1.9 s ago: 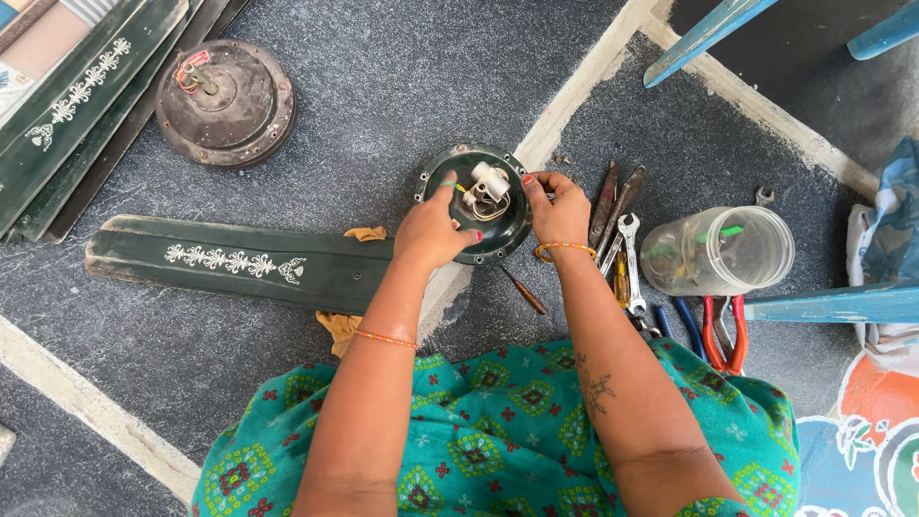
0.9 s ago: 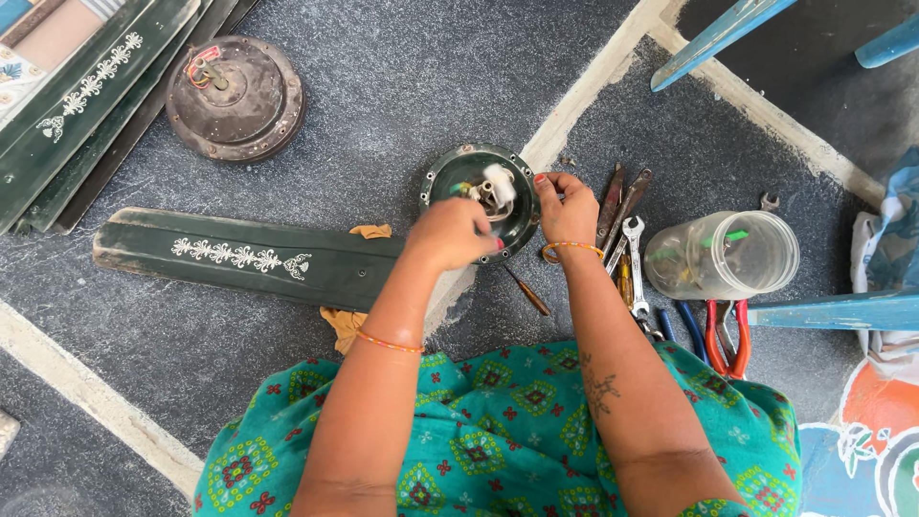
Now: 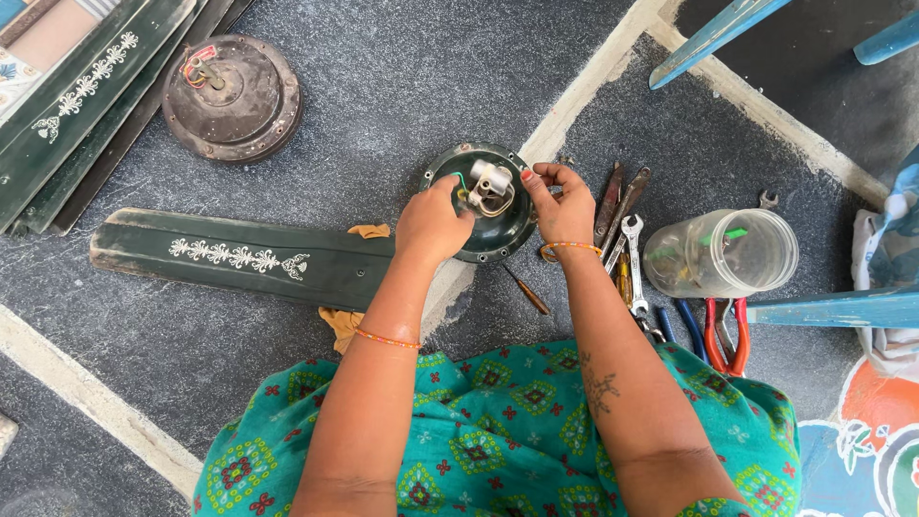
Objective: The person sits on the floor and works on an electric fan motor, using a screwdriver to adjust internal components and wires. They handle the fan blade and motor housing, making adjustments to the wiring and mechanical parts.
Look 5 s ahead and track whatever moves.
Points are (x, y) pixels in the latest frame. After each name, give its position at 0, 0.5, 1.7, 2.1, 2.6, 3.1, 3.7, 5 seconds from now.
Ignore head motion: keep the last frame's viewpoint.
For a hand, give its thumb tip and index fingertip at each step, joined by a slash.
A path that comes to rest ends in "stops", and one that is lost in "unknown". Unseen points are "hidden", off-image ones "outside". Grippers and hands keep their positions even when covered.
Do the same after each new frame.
green fan motor: (480, 203) (479, 202) (479, 199) (465, 199) (465, 199) (465, 199) (465, 199) (457, 206)
green fan blade: (254, 261) (254, 261) (254, 261) (254, 261) (244, 270) (251, 251) (251, 249) (236, 227)
left hand: (470, 214)/(455, 178) (459, 203)/(451, 179) (472, 214)/(467, 201) (352, 239)/(329, 195) (300, 268)/(223, 267) (293, 256)/(263, 291) (280, 270)/(278, 262) (295, 251)/(285, 246)
right hand: (524, 173)/(536, 171) (526, 178)/(536, 171) (521, 191)/(524, 178) (522, 213)/(535, 207) (515, 235)/(526, 231) (473, 244)/(479, 252) (499, 231)/(505, 234) (442, 211)/(442, 176)

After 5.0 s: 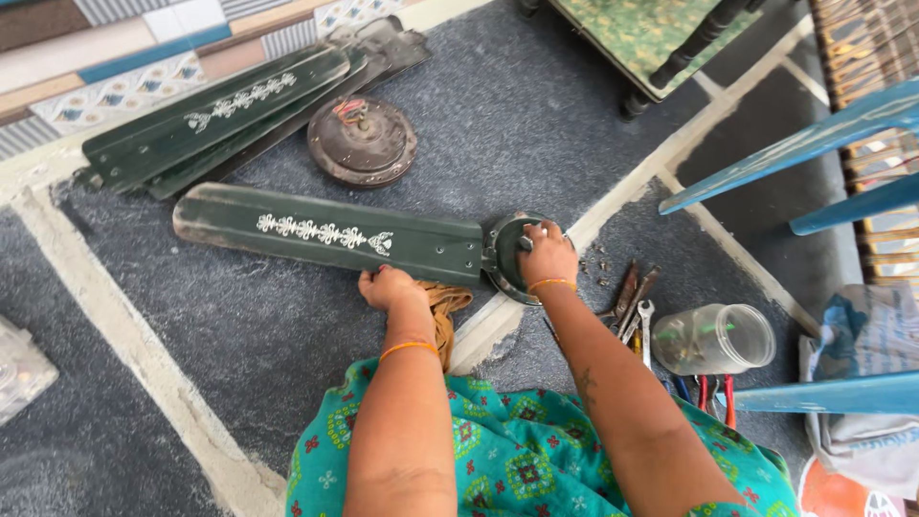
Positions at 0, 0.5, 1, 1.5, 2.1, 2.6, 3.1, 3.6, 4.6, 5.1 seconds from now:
green fan blade: (330, 234) (334, 249) (335, 237) (328, 234) (334, 248) (339, 215) (312, 225) (320, 230) (313, 229) (333, 243)
left hand: (379, 264)/(368, 259) (362, 280)/(369, 260) (388, 271)/(376, 265) (385, 265)/(373, 257) (387, 238)/(373, 267) (407, 236)/(402, 231) (374, 231)/(375, 243) (398, 231)/(383, 245) (396, 226)/(384, 241) (405, 241)/(393, 261)
right hand: (520, 252)/(526, 226) (542, 272)/(526, 251) (546, 280)/(537, 264) (495, 298)/(496, 267) (468, 238)/(467, 230) (488, 209)/(492, 204) (512, 227)/(528, 209) (535, 262)/(529, 248) (519, 259)/(546, 233) (543, 273)/(532, 219)

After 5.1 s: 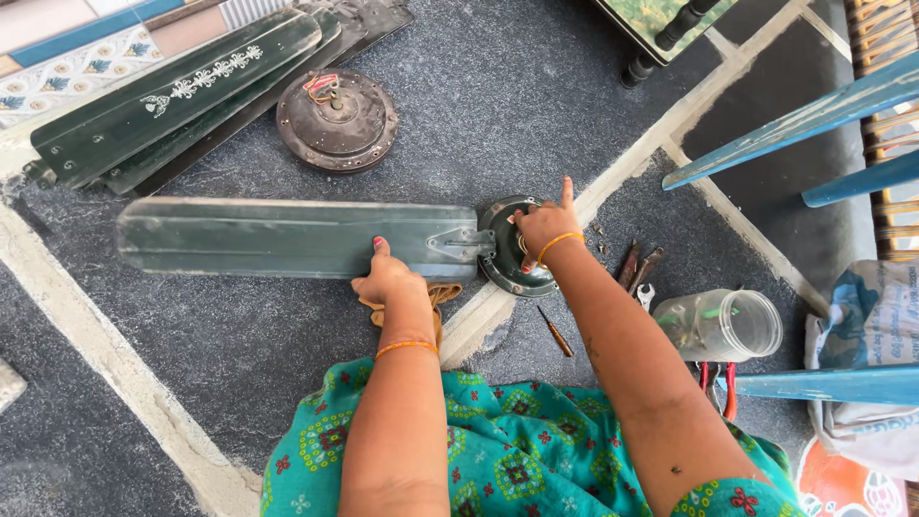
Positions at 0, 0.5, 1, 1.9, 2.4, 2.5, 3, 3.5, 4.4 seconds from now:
green fan blade: (302, 238) (304, 274) (319, 279) (321, 281) (321, 284) (318, 288) (324, 279) (325, 282) (310, 287)
small metal screw: hidden hidden hidden (583, 257) (583, 257) (583, 257) (583, 257) (579, 254) (619, 241)
left hand: (379, 239)/(367, 259) (378, 264)/(376, 284) (389, 266)/(380, 288) (480, 273)/(472, 239) (483, 272)/(481, 243) (479, 273)/(481, 238) (481, 270)/(488, 229) (481, 272)/(489, 234) (483, 273)/(483, 259)
right hand: (527, 275)/(517, 215) (512, 315)/(511, 280) (522, 325)/(529, 296) (613, 282)/(611, 277) (587, 266)/(586, 258) (586, 269)/(583, 259) (588, 270)/(586, 266) (595, 265)/(592, 251) (623, 239)/(622, 231)

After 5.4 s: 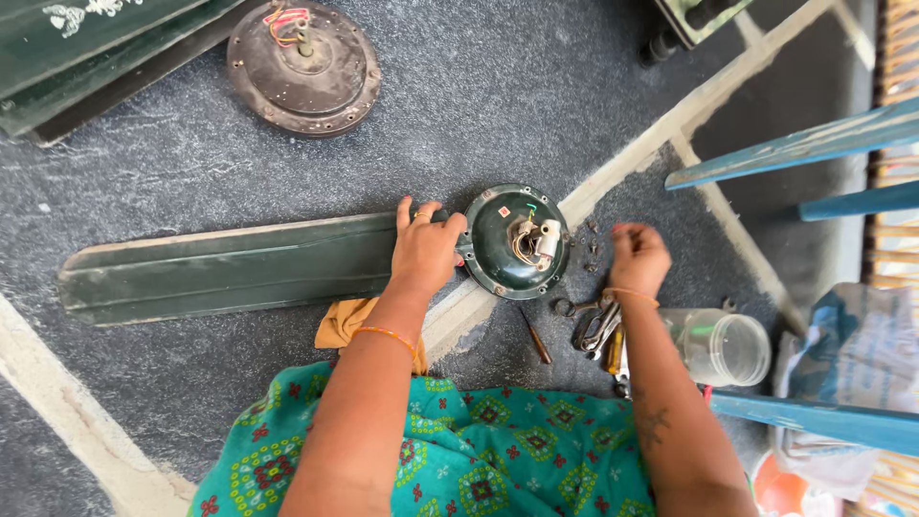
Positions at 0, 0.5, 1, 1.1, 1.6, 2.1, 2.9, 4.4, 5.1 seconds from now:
green fan blade: (256, 267) (276, 262) (280, 266) (280, 267) (285, 268) (286, 269) (286, 268) (286, 268) (276, 266)
small metal screw: (619, 230) (561, 221) (500, 213) (488, 211) (494, 216) (490, 220) (492, 223) hidden hidden
left hand: (457, 252)/(460, 233) (467, 248)/(464, 223) (466, 244)/(466, 223) (466, 246)/(466, 224) (469, 245)/(467, 222) (468, 245)/(467, 219) (468, 244)/(468, 221) (464, 241)/(468, 212) (469, 247)/(470, 213)
right hand: (619, 230)/(618, 233) (478, 222)/(484, 222) (479, 229)/(486, 221) (480, 224)/(484, 216) (494, 227)/(487, 209) (489, 229)/(485, 222) (486, 232)/(484, 227) (484, 232)/(483, 228) (537, 238)/(542, 226)

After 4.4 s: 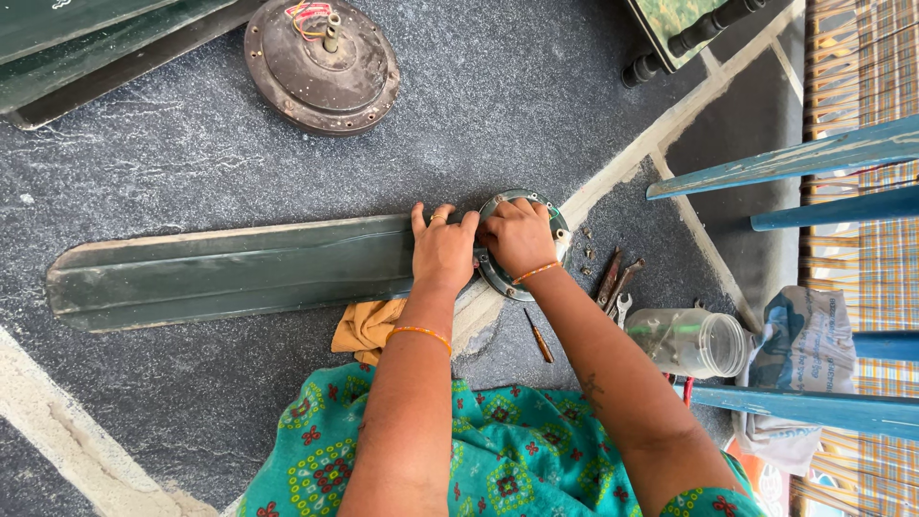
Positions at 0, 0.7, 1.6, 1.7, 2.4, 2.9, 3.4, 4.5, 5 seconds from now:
green fan blade: (254, 269) (244, 265) (186, 254) (189, 249) (240, 203) stops
yellow-handled screwdriver: hidden hidden hidden hidden (693, 383) (642, 418) (703, 476) (662, 381) (639, 381)
left hand: (467, 247)/(473, 219) (471, 253)/(475, 220) (454, 270)/(457, 219) (450, 270)/(452, 218) (476, 330)/(468, 278) (535, 409)/(541, 362) (571, 475)/(577, 428) (547, 216)/(540, 158) (525, 246)/(502, 206)
right hand: (485, 239)/(485, 235) (541, 247)/(547, 236) (589, 370)/(590, 363) (591, 370)/(590, 362) (688, 379)/(687, 382) (626, 418)/(647, 411) (687, 467)/(702, 467) (703, 397)/(702, 386) (675, 378)/(674, 372)

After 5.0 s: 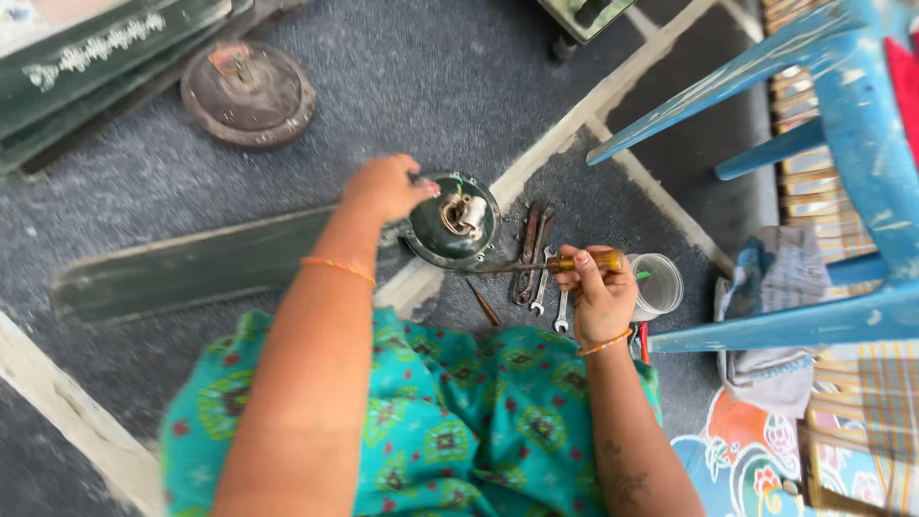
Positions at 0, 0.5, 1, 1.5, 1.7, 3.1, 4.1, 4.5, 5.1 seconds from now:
green fan blade: (215, 266) (244, 262) (243, 260) (245, 256) (244, 258) (233, 238) stops
yellow-handled screwdriver: (557, 264) (507, 187) (476, 164) (467, 158) (466, 158) (462, 168) (472, 149) stops
left hand: (436, 186)/(415, 163) (415, 200)/(410, 183) (428, 212)/(422, 192) (430, 212)/(430, 199) (430, 213)/(429, 200) (469, 190)/(471, 169) (487, 173)/(486, 161) (485, 175)/(488, 161) (488, 166)/(482, 156)
right hand: (583, 251)/(583, 248) (522, 187)/(525, 171) (481, 158)/(489, 142) (466, 152)/(475, 136) (465, 152)/(473, 135) (464, 142)/(487, 144) (462, 138)/(471, 123) (453, 144)/(468, 123) (464, 138)/(457, 116)

